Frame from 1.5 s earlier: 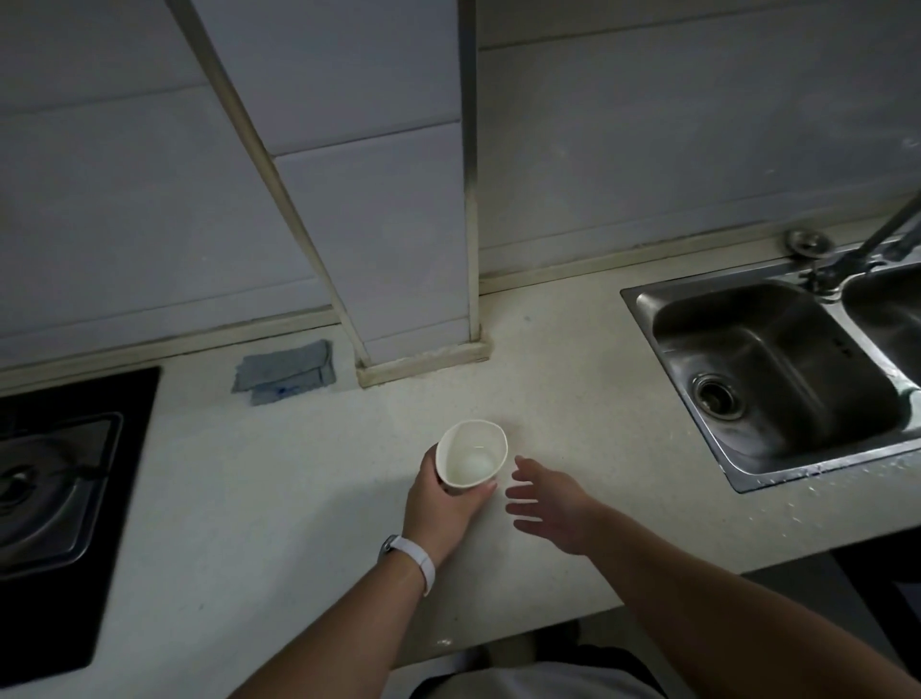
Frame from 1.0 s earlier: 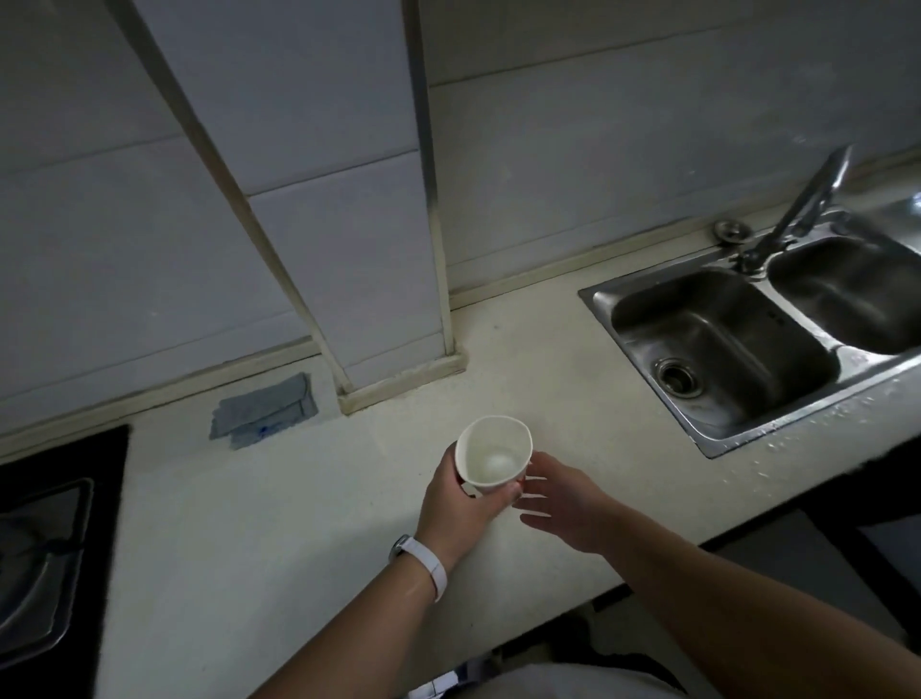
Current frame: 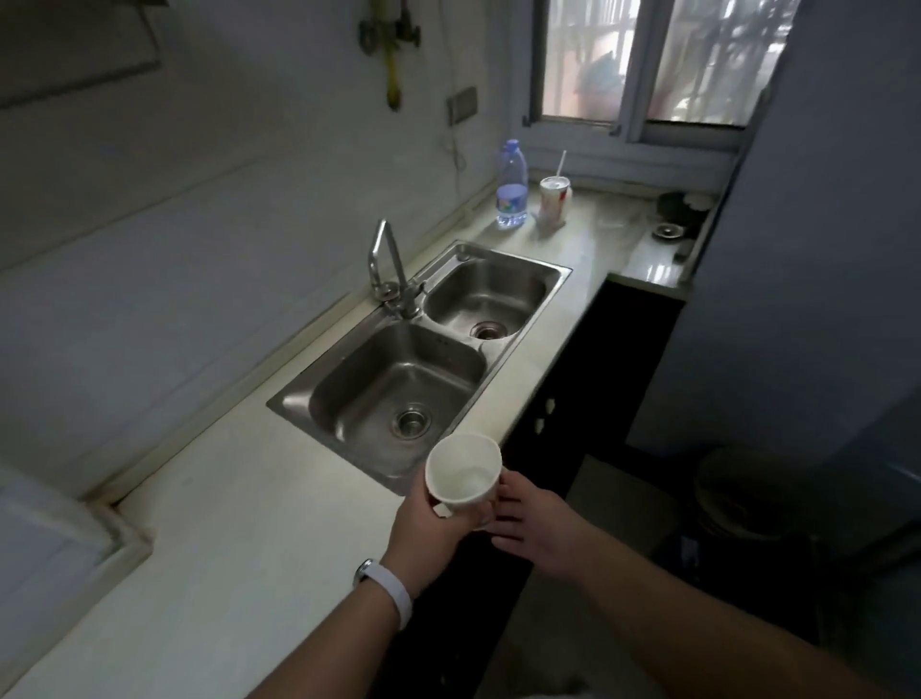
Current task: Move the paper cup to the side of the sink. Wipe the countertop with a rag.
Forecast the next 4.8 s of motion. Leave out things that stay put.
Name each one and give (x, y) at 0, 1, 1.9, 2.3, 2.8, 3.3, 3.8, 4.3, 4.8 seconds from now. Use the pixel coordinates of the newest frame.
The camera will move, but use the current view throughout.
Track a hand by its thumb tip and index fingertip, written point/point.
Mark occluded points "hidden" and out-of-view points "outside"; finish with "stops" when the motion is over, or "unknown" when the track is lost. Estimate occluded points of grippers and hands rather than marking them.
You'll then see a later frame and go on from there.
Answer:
white paper cup with red logo: (463, 476) (615, 318) (556, 207) (538, 189) (536, 191) (536, 206) stops
left hand: (490, 507)/(460, 459) (629, 340)/(614, 314) (568, 223)/(553, 204) (553, 202)/(528, 192) (548, 204)/(525, 194) (550, 214)/(525, 212) (547, 222)/(522, 219) (517, 228)/(507, 224) (463, 297)/(442, 297)
right hand: (499, 470)/(482, 496) (639, 330)/(620, 345) (574, 215)/(568, 224) (552, 197)/(543, 206) (548, 198)/(541, 201) (547, 216)/(545, 218) (553, 222)/(548, 222) (538, 218)/(536, 224) (492, 270)/(484, 273)

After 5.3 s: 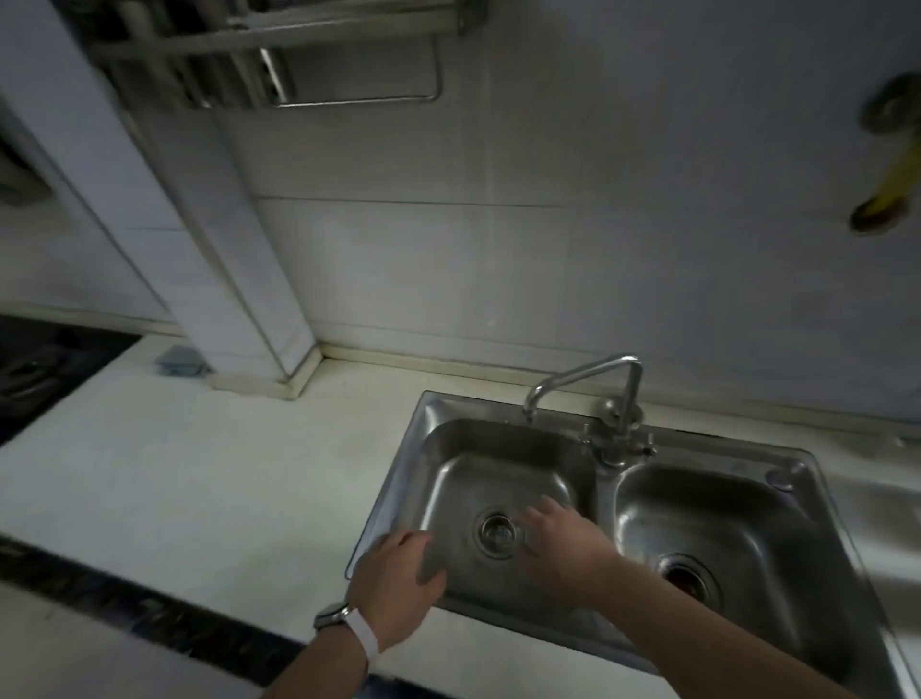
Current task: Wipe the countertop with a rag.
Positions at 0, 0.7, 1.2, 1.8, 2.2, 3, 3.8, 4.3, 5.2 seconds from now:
blue-grey rag: (183, 362) (183, 362) (183, 362) (183, 362) (183, 362) (183, 362) (182, 361) (198, 370) (118, 447)
left hand: (447, 566)/(435, 535) (211, 664)/(214, 623) outside/(4, 672) outside outside (36, 426)/(62, 421) (142, 369)/(165, 352) (176, 372)/(192, 355) (86, 448)/(115, 425)
right hand: (515, 539)/(510, 516) (295, 597)/(295, 573) (72, 620)/(87, 587) outside (12, 494)/(32, 483) (84, 410)/(111, 404) (157, 369)/(177, 356) (180, 368)/(194, 350) (91, 443)/(116, 433)

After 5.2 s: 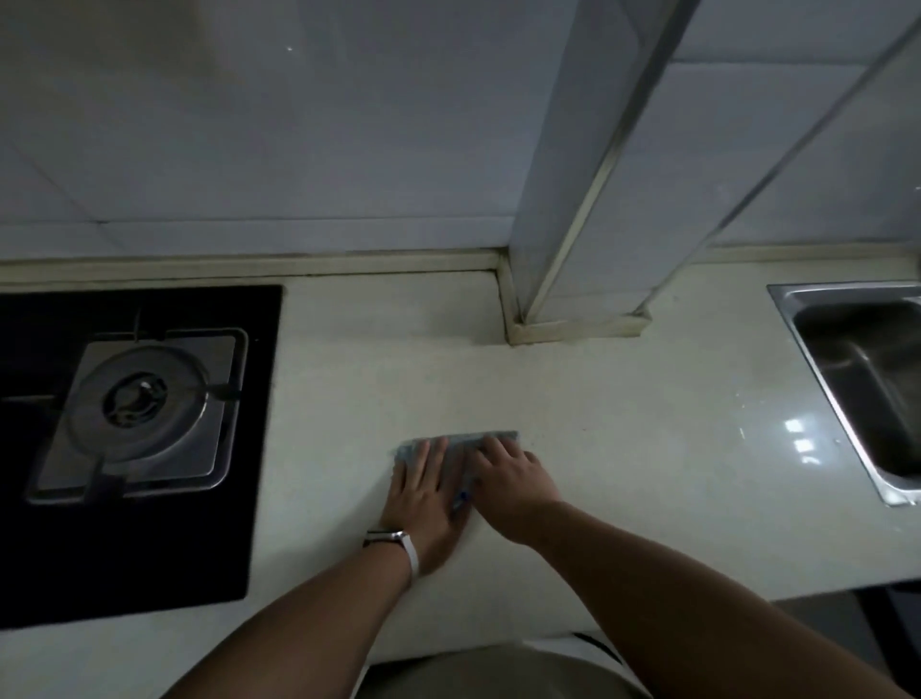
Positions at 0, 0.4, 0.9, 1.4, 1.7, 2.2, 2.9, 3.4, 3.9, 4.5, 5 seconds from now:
blue-grey rag: (458, 467) (462, 496) (528, 530) (592, 535) (583, 515) (550, 413) (570, 369) (616, 378) (661, 472) (689, 504) (738, 484)
left hand: (471, 489)/(458, 440) (454, 542)/(458, 516) (539, 574)/(531, 545) (615, 557)/(599, 513) (598, 530)/(585, 486) (558, 418)/(552, 386) (583, 378)/(575, 345) (637, 393)/(627, 356) (684, 497)/(673, 452) (706, 524)/(700, 488) (779, 507)/(754, 478)
right hand: (468, 479)/(465, 450) (470, 528)/(470, 484) (559, 562)/(550, 523) (643, 582)/(616, 535) (625, 536)/(601, 490) (572, 429)/(563, 388) (590, 379)/(585, 346) (644, 393)/(639, 360) (699, 497)/(690, 453) (730, 538)/(713, 495) (807, 519)/(775, 484)

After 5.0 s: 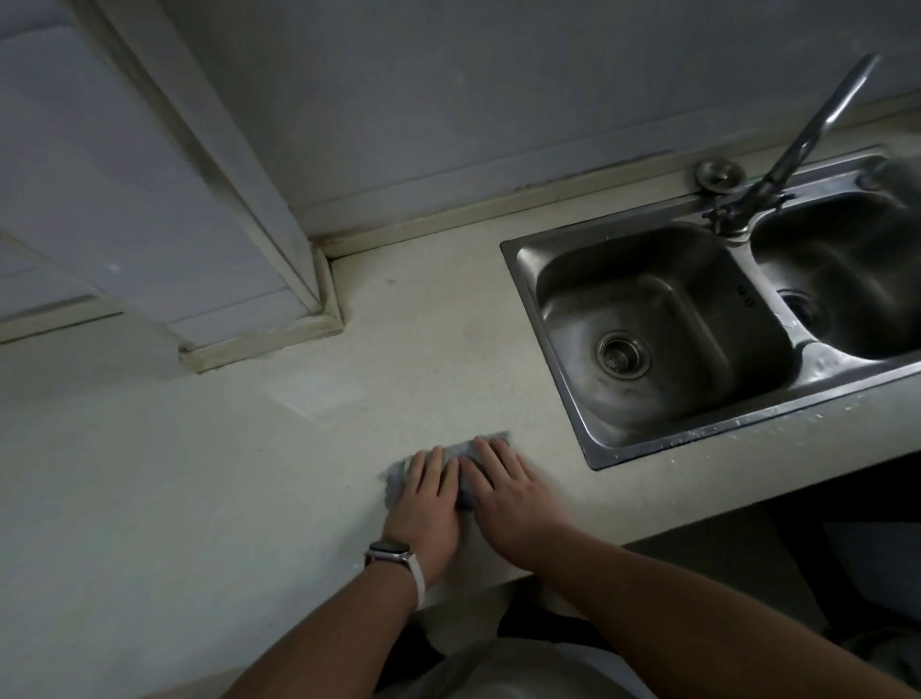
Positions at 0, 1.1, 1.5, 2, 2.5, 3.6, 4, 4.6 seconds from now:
blue-grey rag: (452, 473) (421, 324) (417, 326) (432, 450) (460, 495) (243, 465) (49, 441) (85, 366)
left hand: (449, 499)/(450, 466) (419, 336)/(417, 304) (415, 337)/(413, 310) (436, 483)/(431, 460) (452, 511)/(434, 474) (195, 468)/(189, 471) outside (41, 358)/(34, 355)
right hand: (478, 507)/(472, 468) (433, 340)/(428, 302) (432, 344)/(422, 308) (450, 472)/(440, 425) (471, 491)/(474, 465) (281, 438)/(269, 432) (82, 409)/(71, 406) (115, 337)/(115, 336)

